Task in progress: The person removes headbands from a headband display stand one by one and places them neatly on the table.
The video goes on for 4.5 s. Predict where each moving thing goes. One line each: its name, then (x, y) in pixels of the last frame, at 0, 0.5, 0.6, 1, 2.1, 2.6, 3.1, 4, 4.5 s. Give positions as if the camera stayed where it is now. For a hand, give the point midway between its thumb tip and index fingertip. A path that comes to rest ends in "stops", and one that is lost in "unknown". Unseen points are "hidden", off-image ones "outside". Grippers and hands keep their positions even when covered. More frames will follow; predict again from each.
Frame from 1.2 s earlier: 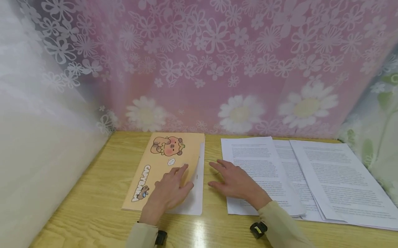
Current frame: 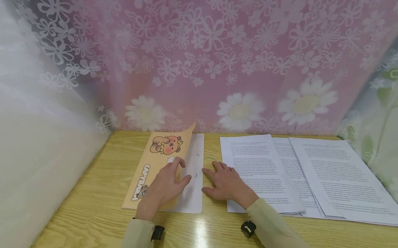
stack of printed papers: (256, 173) (256, 173) (256, 173) (256, 173) (256, 173) (258, 173) (261, 174) (265, 166) (256, 161)
left hand: (192, 172) (183, 165) (180, 162) (178, 163) stops
right hand: (207, 179) (206, 179) (206, 178) (215, 173) (273, 172) (280, 174) (286, 170) (297, 166) (288, 164)

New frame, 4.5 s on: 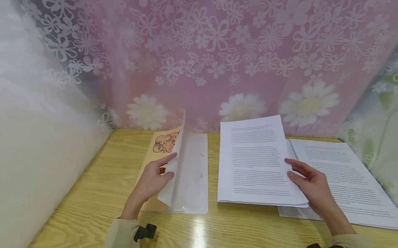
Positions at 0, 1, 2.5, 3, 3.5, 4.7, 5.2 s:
stack of printed papers: (257, 162) (230, 159) (205, 161) (199, 162) (194, 161) (188, 162) (185, 164)
right hand: (290, 165) (263, 162) (234, 160) (227, 159) (221, 159) (204, 159) (198, 160)

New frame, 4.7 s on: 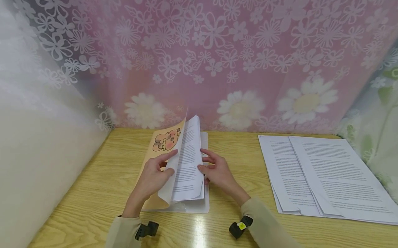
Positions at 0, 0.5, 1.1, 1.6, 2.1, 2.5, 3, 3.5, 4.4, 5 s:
left hand: (179, 160) (180, 160) (181, 163) (176, 159) (173, 157) stops
right hand: (203, 157) (196, 159) (206, 156) (220, 157) (241, 158) (257, 157) (280, 157) (304, 160) (334, 166) (346, 179)

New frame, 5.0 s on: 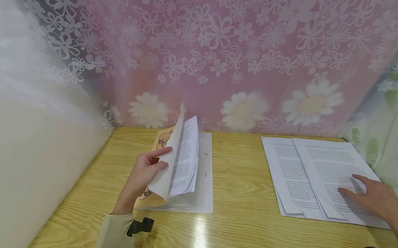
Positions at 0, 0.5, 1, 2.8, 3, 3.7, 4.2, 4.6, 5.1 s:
stack of printed papers: (343, 181) (334, 180) (332, 180) (333, 172) (333, 170) (338, 161) (334, 162) (321, 160) (304, 157)
right hand: (350, 182) (342, 184) (351, 182) (368, 169) (366, 168) (379, 164) (372, 164) (358, 162) (340, 160)

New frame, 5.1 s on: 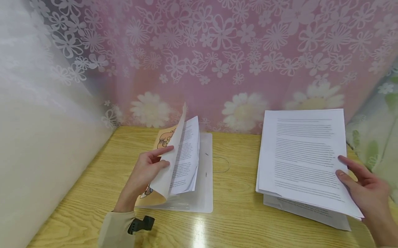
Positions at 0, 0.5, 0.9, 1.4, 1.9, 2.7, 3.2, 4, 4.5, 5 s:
stack of printed papers: (304, 158) (286, 158) (275, 159) (263, 160) (252, 161) (240, 162) (235, 160) (227, 158) (221, 156) (218, 157)
right hand: (341, 162) (323, 163) (310, 162) (296, 162) (284, 161) (272, 160) (267, 157) (260, 154) (253, 153) (249, 154)

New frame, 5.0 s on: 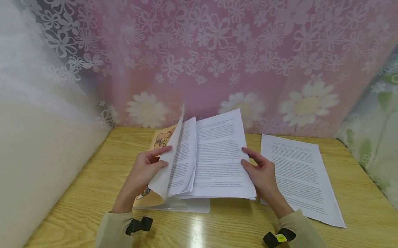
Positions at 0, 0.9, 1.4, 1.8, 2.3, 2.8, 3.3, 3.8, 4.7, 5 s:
stack of printed papers: (215, 156) (211, 158) (208, 160) (207, 160) (207, 160) (208, 161) (208, 161) (207, 161) (205, 162) (204, 162)
right hand: (246, 153) (239, 154) (234, 153) (230, 153) (227, 154) (224, 152) (223, 151) (220, 152) (212, 152) (211, 152)

